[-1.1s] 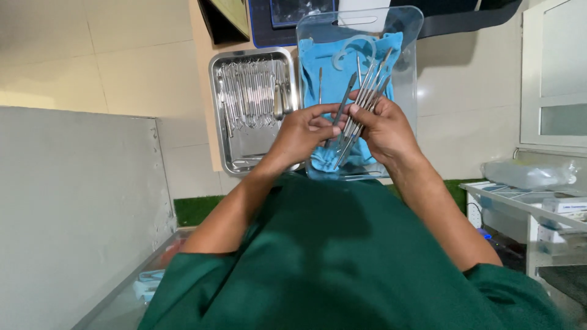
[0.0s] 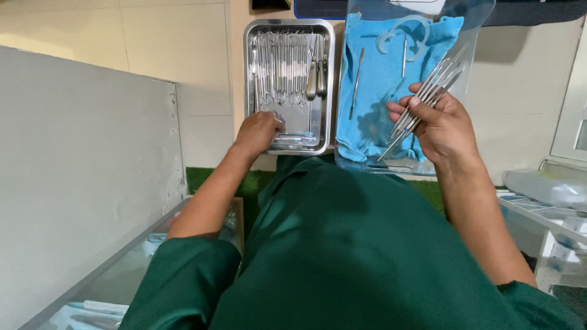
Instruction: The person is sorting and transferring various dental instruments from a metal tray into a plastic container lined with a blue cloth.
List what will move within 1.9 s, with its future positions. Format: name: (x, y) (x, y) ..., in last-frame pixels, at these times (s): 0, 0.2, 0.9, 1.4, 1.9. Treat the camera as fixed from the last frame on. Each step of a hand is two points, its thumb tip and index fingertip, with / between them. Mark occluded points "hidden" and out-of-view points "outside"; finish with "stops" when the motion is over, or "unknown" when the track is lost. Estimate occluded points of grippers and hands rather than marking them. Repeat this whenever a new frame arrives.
bundle of steel dental instruments: (420, 108) (419, 108) (408, 91) (410, 96) (420, 93)
thin steel dental probe: hidden hidden hidden (399, 92) (385, 84)
left hand: (274, 131)/(280, 131) (274, 131)/(281, 133) (365, 104)/(366, 91) (385, 117)/(380, 92) (369, 106)/(375, 93)
right hand: (415, 98)/(412, 88) (414, 98)/(411, 87) (406, 87)/(398, 74) (406, 91)/(402, 76) (415, 88)/(410, 73)

